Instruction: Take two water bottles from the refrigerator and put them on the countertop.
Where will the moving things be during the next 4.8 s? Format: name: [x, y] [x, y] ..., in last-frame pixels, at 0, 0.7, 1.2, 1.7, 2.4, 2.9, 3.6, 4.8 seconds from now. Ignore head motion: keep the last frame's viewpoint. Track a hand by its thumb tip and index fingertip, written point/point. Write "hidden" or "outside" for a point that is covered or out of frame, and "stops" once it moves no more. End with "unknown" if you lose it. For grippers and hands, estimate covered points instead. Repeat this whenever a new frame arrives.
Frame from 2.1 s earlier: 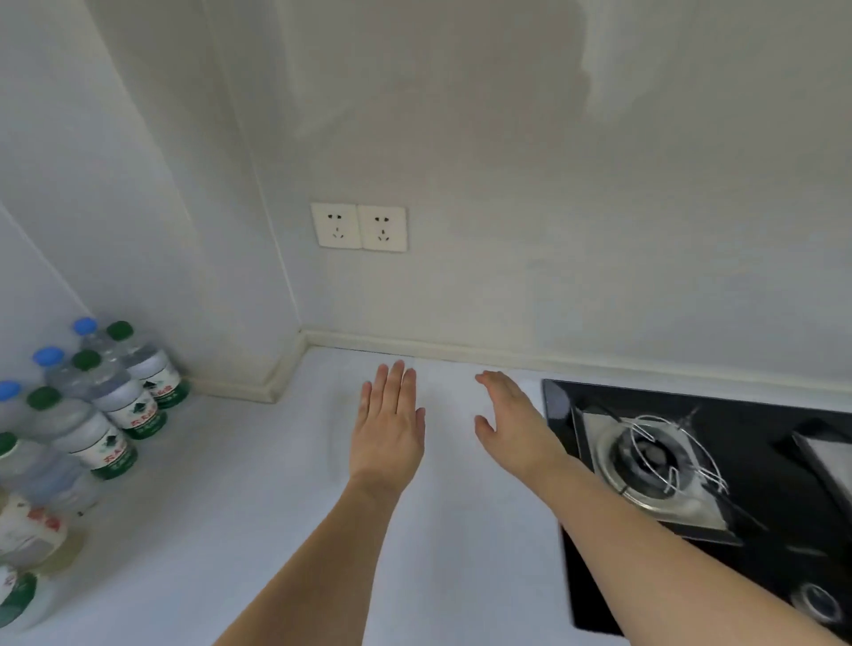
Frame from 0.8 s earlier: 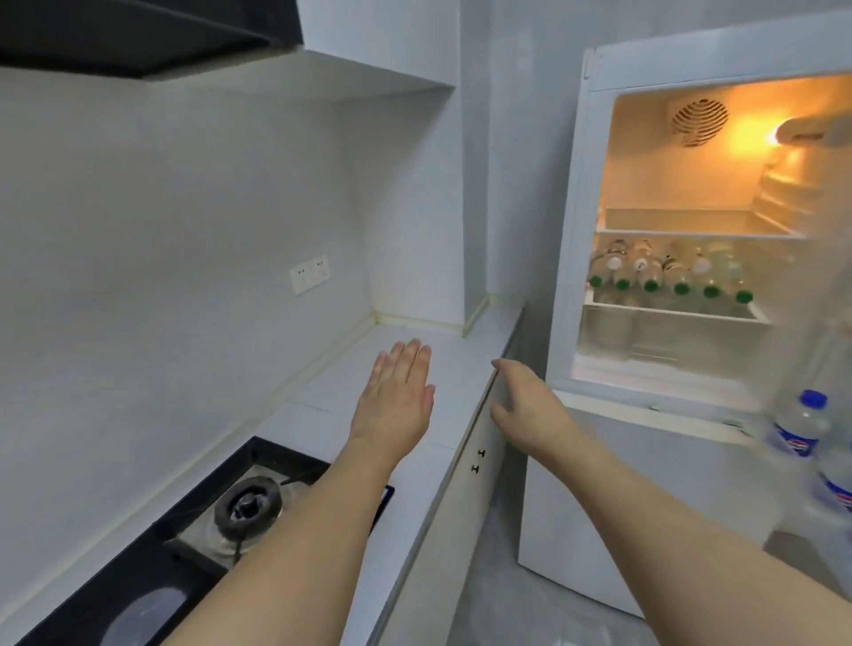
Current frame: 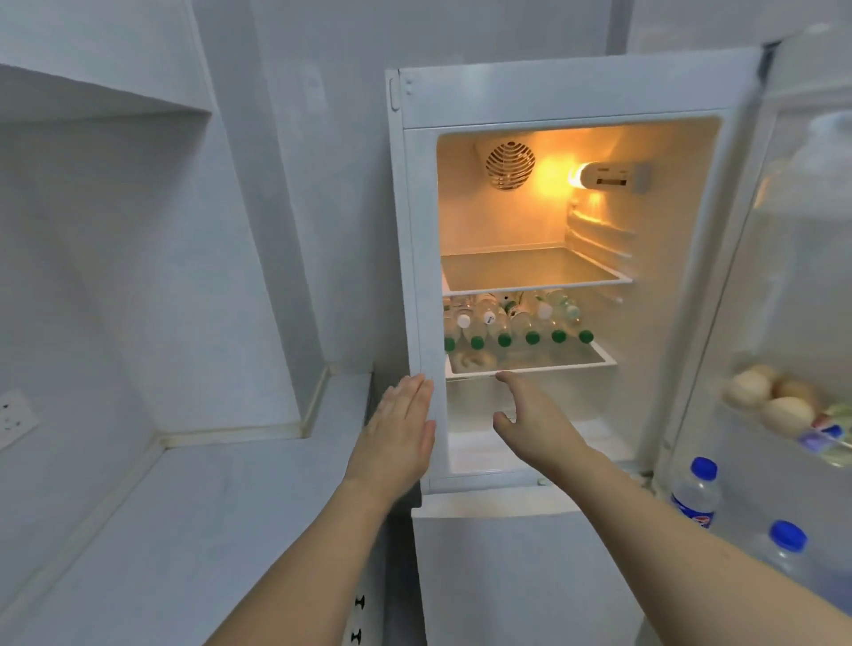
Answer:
white-capped bottle with white, black and red label: [486, 309] [486, 309] [486, 309] [491, 314] [498, 314] [500, 307] [509, 320] [452, 400]
clear bottle with wide white cap and pale label: [539, 306] [539, 306] hidden hidden [559, 318] [576, 323] [565, 331] [504, 390]
left hand: [432, 413]/[427, 371] [499, 327]/[499, 330] [495, 318]/[499, 328] [493, 310]/[494, 321] [500, 321]/[486, 336] [481, 298]/[480, 307] [500, 292]/[485, 296] [435, 361]/[438, 375]
right hand: [496, 412]/[496, 371] [559, 315]/[564, 307] [539, 309]/[547, 311] [543, 309]/[538, 311] [578, 324]/[569, 336] [605, 292]/[609, 304] [577, 297]/[583, 302] [494, 333]/[503, 337]

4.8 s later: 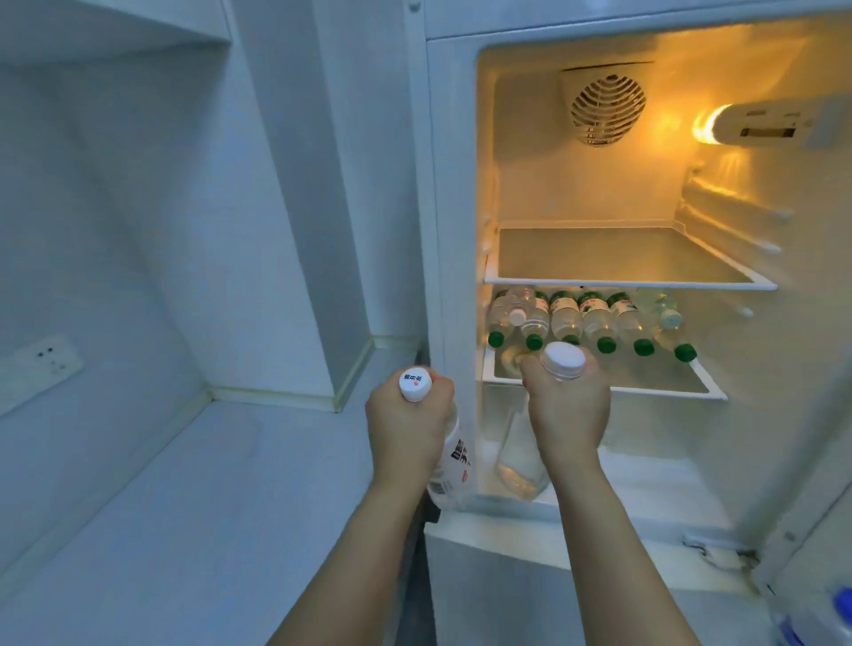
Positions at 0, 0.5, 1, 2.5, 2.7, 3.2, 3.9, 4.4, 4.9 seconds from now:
white-capped bottle with white, black and red label: [446, 446] outside outside hidden hidden hidden hidden hidden hidden
clear bottle with wide white cap and pale label: [530, 437] [243, 566] outside hidden hidden hidden hidden hidden hidden
left hand: [437, 383]/[435, 405] [88, 539]/[70, 575] outside unknown
right hand: [527, 353]/[541, 359] [207, 473]/[237, 463] outside unknown

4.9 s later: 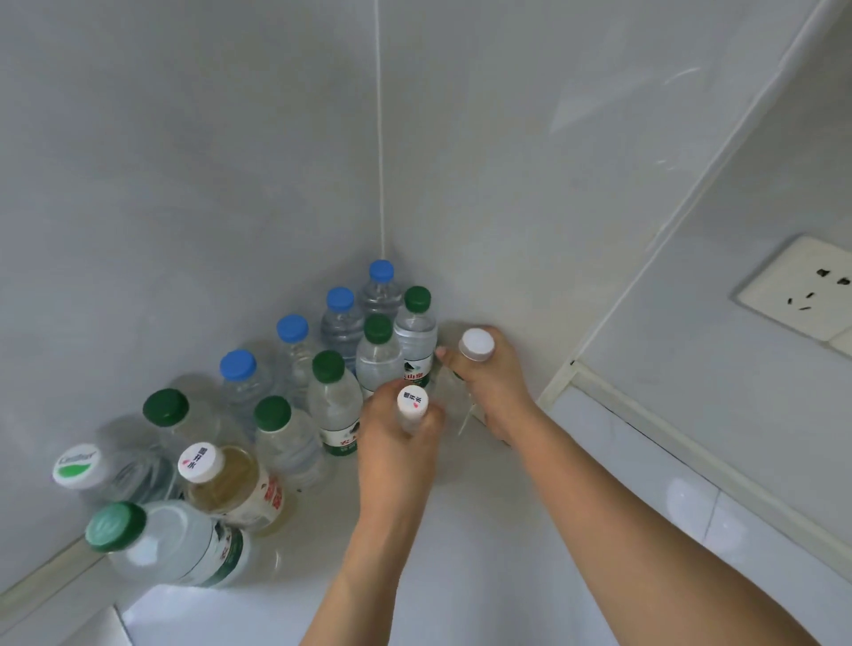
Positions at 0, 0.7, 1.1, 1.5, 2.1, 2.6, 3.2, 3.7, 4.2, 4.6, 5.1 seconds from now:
white-capped bottle with white, black and red label: [413, 424] [417, 418] [417, 394] [417, 392] [427, 426] [427, 426] hidden hidden hidden hidden hidden
clear bottle with wide white cap and pale label: [457, 386] [454, 384] [451, 367] [449, 379] [449, 379] [449, 379] hidden hidden hidden hidden hidden
left hand: [438, 400]/[426, 391] [433, 446]/[401, 440] [432, 426]/[402, 421] [437, 428]/[407, 426] [612, 545]/[579, 496] outside unknown
right hand: [433, 350]/[459, 340] [437, 389]/[433, 385] [451, 380]/[448, 383] [463, 407]/[459, 406] [713, 595]/[713, 519] outside unknown

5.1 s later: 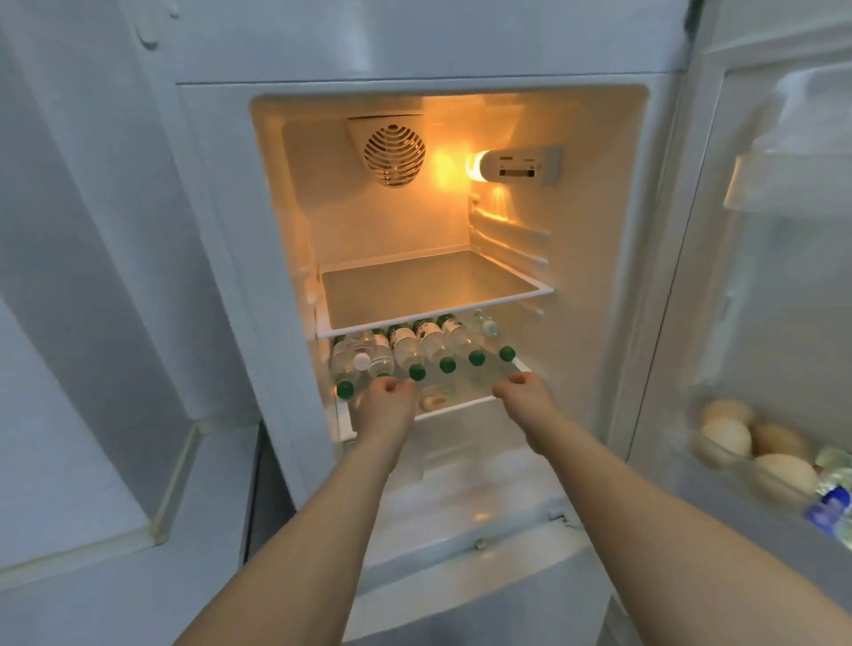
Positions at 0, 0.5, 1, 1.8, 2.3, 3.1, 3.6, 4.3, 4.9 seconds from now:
white-capped Aquafina bottle with blue label: [361, 349] [361, 349] [362, 353] [370, 348] [389, 363] [389, 366] [393, 396] [240, 587] outside
pale blue bottle with light blue cap: [481, 321] [481, 321] [492, 326] [514, 336] [480, 345] [465, 350] [463, 370] [339, 511] outside
left hand: [407, 382]/[405, 384] [371, 352]/[372, 363] [363, 347]/[378, 359] [369, 338]/[355, 346] [381, 333]/[370, 335] [372, 338]/[378, 333] [380, 349]/[382, 363] [209, 492]/[202, 533] outside
right hand: [495, 390]/[507, 379] [487, 319]/[479, 332] [483, 319]/[479, 321] [532, 335]/[544, 354] [484, 317]/[499, 320] [462, 315]/[468, 317] [455, 324]/[460, 332] [323, 417]/[337, 427] outside

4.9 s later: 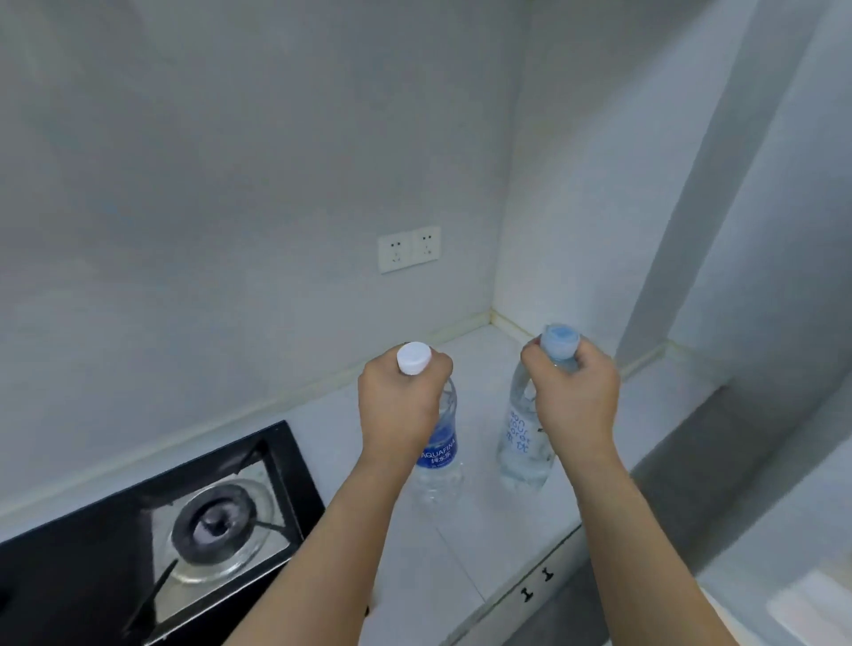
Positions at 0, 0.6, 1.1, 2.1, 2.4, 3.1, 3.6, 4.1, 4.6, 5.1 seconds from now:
white-capped Aquafina bottle with blue label: [434, 430] [258, 500] outside hidden hidden hidden hidden hidden hidden hidden
pale blue bottle with light blue cap: [532, 420] [343, 423] [127, 534] hidden hidden hidden hidden hidden hidden hidden
left hand: [441, 362]/[424, 382] [234, 419]/[217, 456] outside unknown
right hand: [529, 350]/[534, 365] [320, 362]/[327, 373] [23, 471]/[51, 478] unknown

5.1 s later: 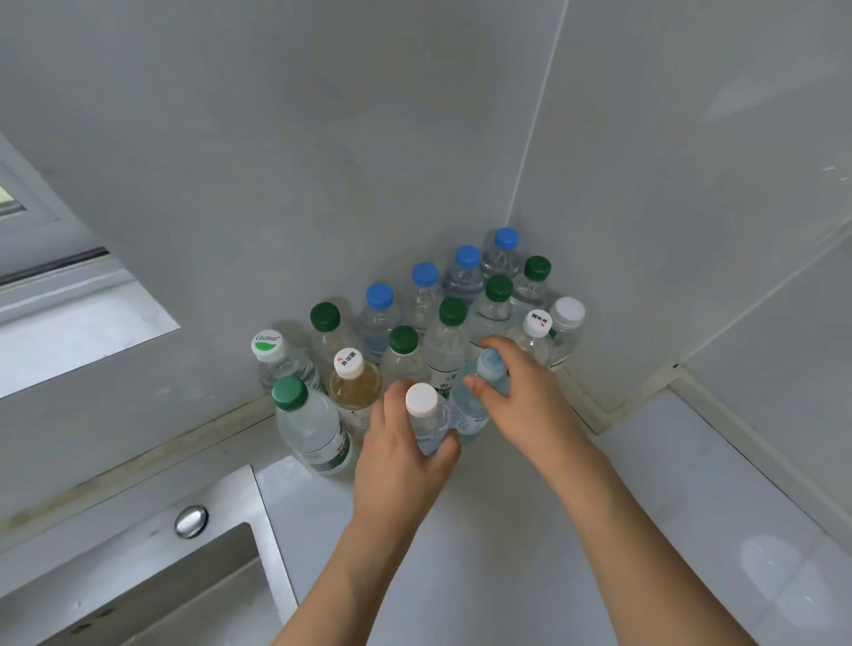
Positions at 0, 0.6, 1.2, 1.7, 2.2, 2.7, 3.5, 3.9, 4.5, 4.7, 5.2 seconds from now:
pale blue bottle with light blue cap: [474, 396] [474, 389] [454, 379] [454, 379] hidden hidden hidden hidden hidden hidden hidden
left hand: [455, 433]/[418, 386] [459, 422]/[420, 373] [629, 472]/[587, 390] outside unknown
right hand: [467, 376]/[476, 346] [464, 379]/[469, 351] [722, 523]/[745, 456] outside unknown

